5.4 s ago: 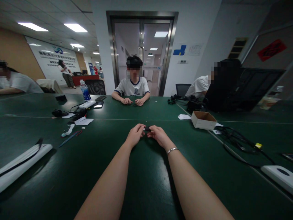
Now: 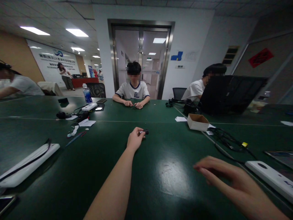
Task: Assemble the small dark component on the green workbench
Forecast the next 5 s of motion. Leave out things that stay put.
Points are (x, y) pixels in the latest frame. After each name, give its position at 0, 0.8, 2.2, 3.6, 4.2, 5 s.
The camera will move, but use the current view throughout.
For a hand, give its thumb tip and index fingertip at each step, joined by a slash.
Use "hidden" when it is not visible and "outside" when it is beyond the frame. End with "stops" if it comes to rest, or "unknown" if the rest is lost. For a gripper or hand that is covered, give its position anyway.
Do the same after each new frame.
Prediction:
left hand: (144, 132)/(143, 131) (144, 128)/(143, 131) (141, 127)/(142, 131) (140, 126)/(142, 131) (144, 128)/(144, 134) (142, 127)/(143, 134)
right hand: (203, 169)/(199, 166) (147, 129)/(147, 128) (146, 131)/(146, 127) stops

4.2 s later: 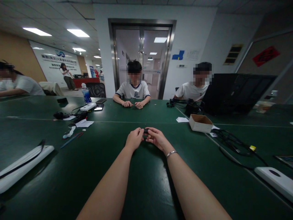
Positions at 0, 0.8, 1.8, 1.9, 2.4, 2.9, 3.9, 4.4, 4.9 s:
left hand: (143, 129)/(143, 135) (142, 129)/(142, 136) (140, 129)/(141, 129) (140, 129)/(141, 129) (140, 130)/(140, 128) (140, 128)/(141, 130) (140, 128)/(143, 129) (141, 129)/(141, 127) (141, 130)/(141, 126)

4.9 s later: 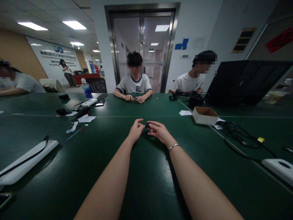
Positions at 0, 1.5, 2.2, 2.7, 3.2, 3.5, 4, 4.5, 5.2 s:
right hand: (148, 125)/(147, 122) (148, 123)/(151, 126) stops

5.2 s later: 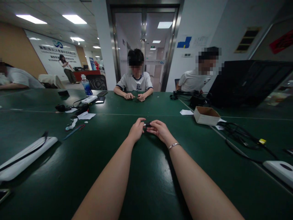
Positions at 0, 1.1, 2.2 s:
left hand: (142, 123)/(145, 121) (142, 123)/(146, 122) (141, 118)/(142, 130)

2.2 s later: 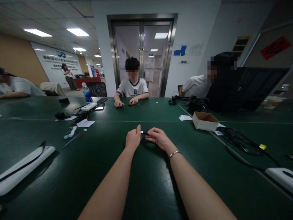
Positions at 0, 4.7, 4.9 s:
left hand: (140, 125)/(141, 137) (103, 142)/(102, 131) (145, 136)/(144, 123)
right hand: (146, 132)/(150, 132) (143, 138)/(142, 134) (143, 138)/(142, 133)

